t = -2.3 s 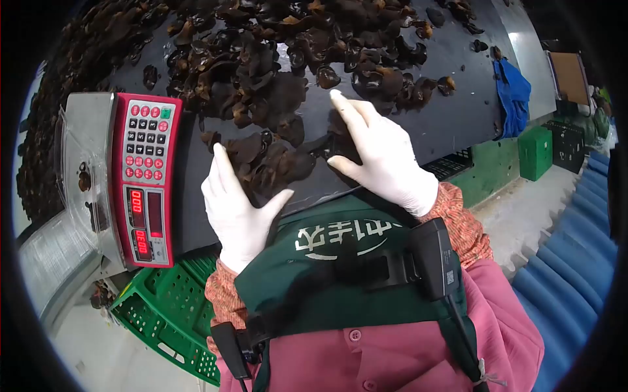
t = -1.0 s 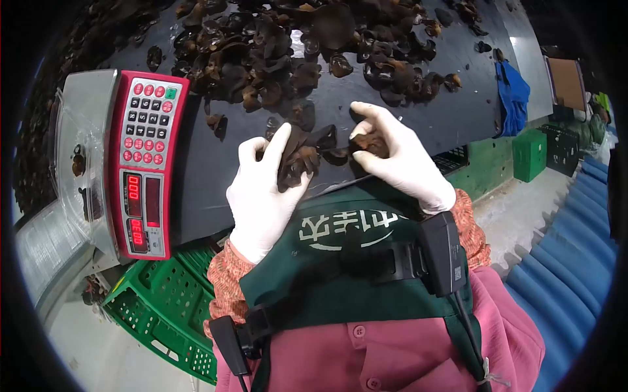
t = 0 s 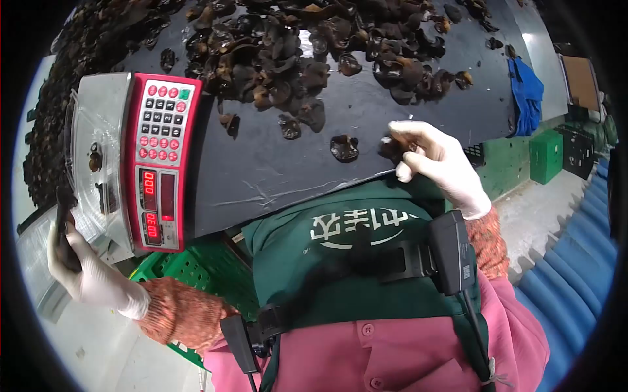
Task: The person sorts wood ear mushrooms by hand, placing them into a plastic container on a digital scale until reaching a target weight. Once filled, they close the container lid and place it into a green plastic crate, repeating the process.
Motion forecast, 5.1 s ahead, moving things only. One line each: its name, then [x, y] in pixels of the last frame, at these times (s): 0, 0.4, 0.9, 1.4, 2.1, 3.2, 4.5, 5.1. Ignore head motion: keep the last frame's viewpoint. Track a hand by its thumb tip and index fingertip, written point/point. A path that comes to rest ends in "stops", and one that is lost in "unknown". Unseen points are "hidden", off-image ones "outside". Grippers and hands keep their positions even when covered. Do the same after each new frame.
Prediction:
handful of wood ear mushrooms: [67, 235] [91, 172] [91, 172] [91, 172] hidden hidden hidden hidden
brown wood ear mushroom piece: [395, 147] [471, 165] hidden hidden hidden hidden hidden hidden
small bunch of wood ear mushrooms: [397, 73] [397, 73] [408, 74] [421, 79] [78, 187] hidden hidden hidden
large wood ear mushroom: hidden hidden hidden hidden hidden hidden [307, 83] [331, 85]
left hand: [67, 228]/[56, 220] [84, 196]/[59, 189] [330, 145]/[330, 119] [367, 116]/[372, 103] [41, 199]/[41, 162] [48, 184]/[49, 174] [316, 153]/[327, 123] [256, 110]/[253, 89]
right hand: [407, 156]/[394, 129] [478, 181]/[477, 158] [399, 93]/[435, 51] [427, 81]/[430, 67] [83, 211]/[38, 173] [344, 40]/[325, 19] [349, 92]/[338, 57] [363, 76]/[357, 67]

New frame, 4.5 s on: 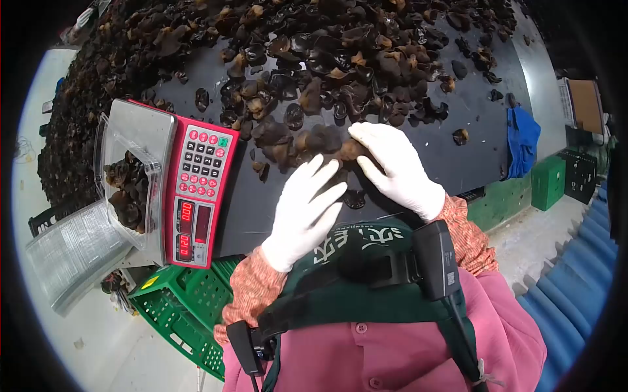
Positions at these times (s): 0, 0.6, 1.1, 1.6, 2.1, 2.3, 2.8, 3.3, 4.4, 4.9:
large wood ear mushroom: [329, 145] [348, 145] [337, 143] [301, 152] [199, 154] [113, 201] [129, 209] [121, 197] [209, 185] [325, 188]
left hand: [333, 205]/[343, 185] [285, 163]/[284, 146] [302, 166]/[318, 147] [277, 162]/[288, 151] [188, 177]/[182, 158] [112, 208]/[104, 209] [116, 242]/[104, 235] [121, 202]/[108, 192] [178, 220]/[165, 213] [115, 174]/[108, 180]
right hand: [362, 158]/[355, 130] [374, 144]/[369, 133] [367, 163]/[360, 152] [348, 168]/[345, 157] [349, 165]/[341, 161] [347, 167]/[336, 162] [341, 169]/[330, 164] [337, 174]/[325, 170] [285, 237]/[287, 121] [310, 201]/[292, 181]

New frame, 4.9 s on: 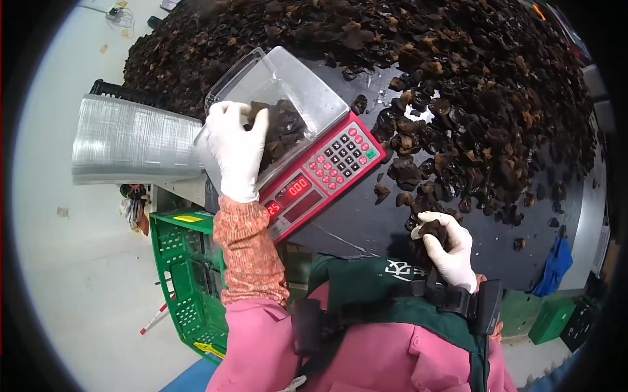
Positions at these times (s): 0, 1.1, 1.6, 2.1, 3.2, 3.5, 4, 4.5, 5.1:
handful of dark wood ear mushrooms: hidden hidden [381, 225] [396, 224] [380, 236] [385, 235] [388, 236] [387, 231] [246, 133]
small clump of wood ear mushrooms: hidden hidden hidden hidden hidden [432, 199] [441, 208] [443, 207] [277, 120]
left hand: [261, 111]/[247, 109] [408, 214]/[413, 201] [399, 226]/[404, 214] [405, 224]/[408, 217] [379, 207]/[399, 219] [384, 215]/[398, 225] [389, 213]/[407, 220] [382, 207]/[403, 214] [219, 128]/[225, 112]
right hand: [424, 239]/[420, 218] [510, 302]/[520, 289] [464, 231]/[469, 229] [438, 241]/[445, 230] [406, 238]/[407, 215] [450, 211]/[456, 206] [429, 233]/[441, 207] [431, 212]/[436, 196] [268, 112]/[267, 98]

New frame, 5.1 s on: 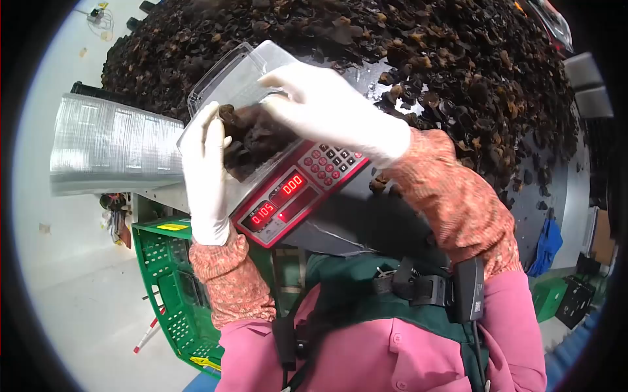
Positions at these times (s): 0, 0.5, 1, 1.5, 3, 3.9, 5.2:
handful of small wood ear mushrooms: hidden hidden hidden [384, 181] [422, 231] [431, 231] [429, 223]
left hand: [211, 121]/[216, 106] [195, 151]/[194, 134] [262, 124]/[268, 111] [385, 187]/[387, 161] [435, 213]/[441, 214] [449, 224]/[452, 221] [440, 208]/[444, 210]
right hand: [270, 101]/[265, 87] [456, 158]/[446, 153] [460, 196]/[453, 187] [421, 211]/[425, 202] [464, 245]/[471, 232] [460, 239]/[465, 227] [446, 189]/[476, 164]

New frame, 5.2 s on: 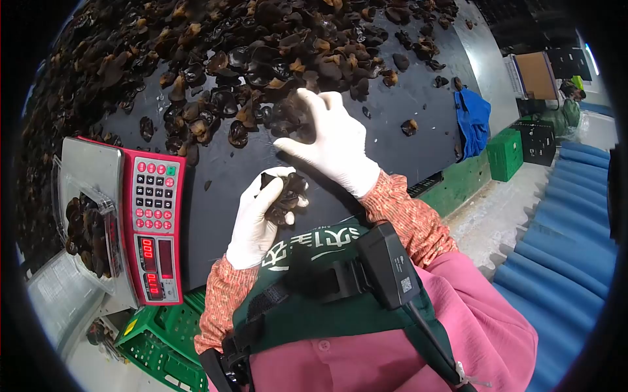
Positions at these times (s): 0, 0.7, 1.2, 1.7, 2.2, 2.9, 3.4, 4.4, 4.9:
handful of small wood ear mushrooms: [284, 196] [180, 218] [82, 253] [87, 264] hidden hidden hidden hidden hidden
small clump of wood ear mushrooms: [292, 118] [256, 119] [84, 233] [86, 228] hidden hidden hidden hidden hidden
dark wood ear mushroom piece: hidden hidden hidden hidden hidden hidden hidden [116, 181] [220, 203]
left hand: [277, 179]/[290, 172] [145, 222]/[165, 181] [78, 253]/[68, 247] [78, 298]/[68, 283] [95, 284]/[81, 271] [90, 288]/[78, 282] [93, 290]/[82, 284] [110, 302]/[96, 296] [115, 312]/[101, 306]
right hand: [281, 146]/[303, 93] [236, 114]/[232, 115] [80, 252]/[65, 239] [72, 183]/[69, 177] [96, 214]/[83, 198] [311, 161]/[318, 120] [433, 172]/[438, 172] [118, 210]/[112, 199] [156, 207]/[141, 202]

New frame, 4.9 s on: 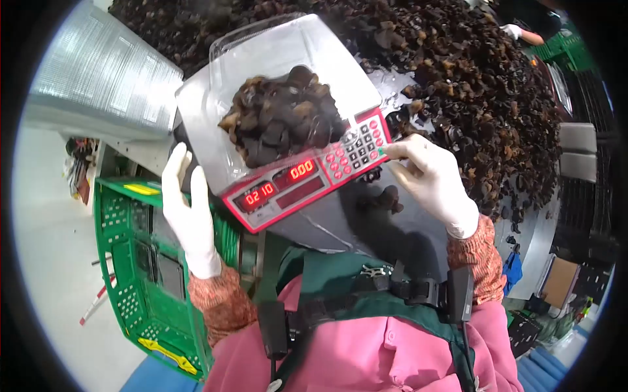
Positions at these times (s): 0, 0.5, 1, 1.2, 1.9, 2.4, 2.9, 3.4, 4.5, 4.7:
clear plastic clamshell container: [277, 98] [277, 98] [277, 98] [277, 98] [277, 98] [277, 98] [277, 98] [277, 98] [275, 94] [262, 89]
small wood ear mushroom piece: hidden [302, 84] [424, 203] hidden hidden hidden hidden hidden hidden hidden
left hand: [193, 171]/[181, 148] [197, 174]/[183, 148] [188, 175]/[175, 152] [195, 168]/[180, 146] [213, 172]/[223, 170] [212, 171]/[223, 169] [204, 168]/[216, 164] [211, 171]/[224, 168] [229, 176]/[248, 185] [227, 178]/[247, 184]
right hand: [393, 168]/[389, 153] [310, 103]/[304, 93] [433, 205]/[428, 199] [452, 285]/[449, 277] [326, 118]/[306, 97] [304, 93]/[290, 83] [389, 210]/[388, 201] [397, 178]/[395, 160] [332, 22]/[326, 23] [331, 1]/[314, 10]

